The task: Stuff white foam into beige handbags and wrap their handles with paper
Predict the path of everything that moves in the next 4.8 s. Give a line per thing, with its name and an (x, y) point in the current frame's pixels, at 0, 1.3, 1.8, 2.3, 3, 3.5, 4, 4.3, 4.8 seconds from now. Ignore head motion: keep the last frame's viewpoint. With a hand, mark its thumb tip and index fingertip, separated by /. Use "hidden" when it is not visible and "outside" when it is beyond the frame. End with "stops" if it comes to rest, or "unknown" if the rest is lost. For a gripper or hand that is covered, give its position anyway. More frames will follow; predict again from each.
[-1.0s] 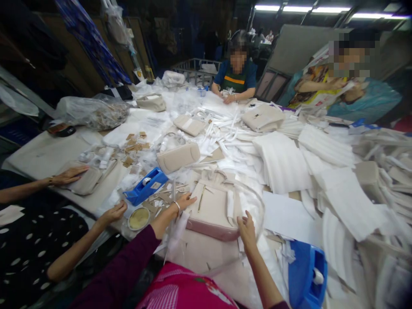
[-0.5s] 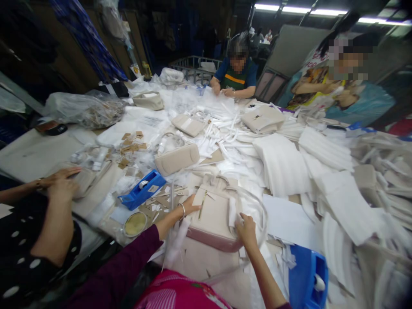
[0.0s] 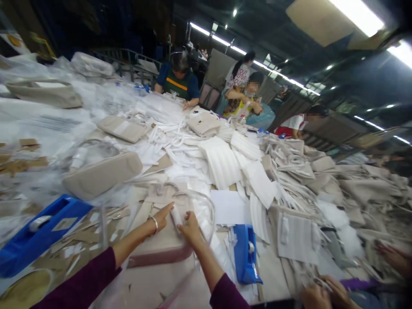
beige handbag with straps: (161, 230) (168, 232) (153, 250) (159, 248) (161, 249) (162, 252) (162, 249) (165, 243) (161, 244)
white foam sheet: hidden hidden (156, 231) (162, 222) (166, 219) (166, 220) (162, 218) (164, 215) (162, 220)
left hand: (166, 221)/(175, 206) (197, 262)/(196, 236) (174, 277)/(182, 257) (152, 248)/(162, 225) (151, 255)/(163, 230) (171, 247)/(179, 236) (160, 245)/(179, 241) (160, 246)/(179, 242) (167, 248)/(171, 233)

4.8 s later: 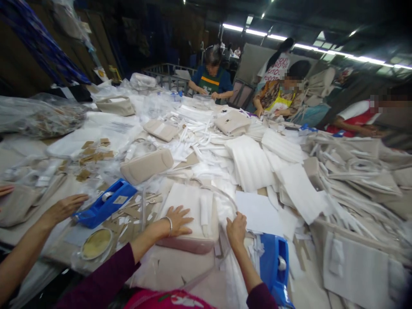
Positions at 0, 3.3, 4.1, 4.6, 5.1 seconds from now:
beige handbag with straps: (187, 230) (174, 238) (182, 232) (194, 209) (182, 230)
left hand: (191, 234)/(195, 222) (206, 184)/(204, 183) (212, 179)/(212, 175) (202, 173)/(202, 174) (200, 174)/(204, 174)
right hand: (228, 218)/(232, 214) (340, 106)/(338, 81) (316, 75)/(312, 60) (219, 174)/(217, 181) (209, 165)/(214, 160)

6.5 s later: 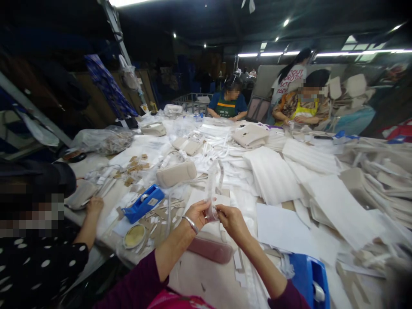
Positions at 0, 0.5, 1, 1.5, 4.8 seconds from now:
beige handbag with straps: (210, 240) (210, 242) (212, 244) (209, 244) (209, 223)
left hand: (211, 203)/(214, 199) (215, 213)/(214, 202) (217, 203)/(222, 199) (219, 211)/(222, 209) (218, 196)/(216, 204)
right hand: (219, 213)/(215, 217) (222, 210)/(219, 210) (219, 218)/(218, 225) (215, 226)/(214, 229) (218, 212)/(215, 210)

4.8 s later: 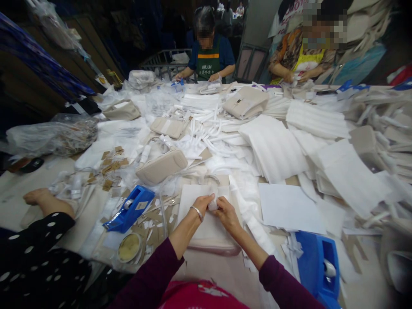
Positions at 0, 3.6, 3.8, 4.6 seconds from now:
beige handbag with straps: (209, 230) (205, 241) stops
white paper handle wrap: (212, 203) (215, 211) stops
left hand: (216, 194)/(214, 203) (220, 215)/(219, 217) (220, 216)/(218, 218) (218, 218)/(218, 219)
right hand: (218, 213)/(214, 211) (246, 249)/(247, 244) (245, 247)/(245, 243) (250, 228)/(241, 228)

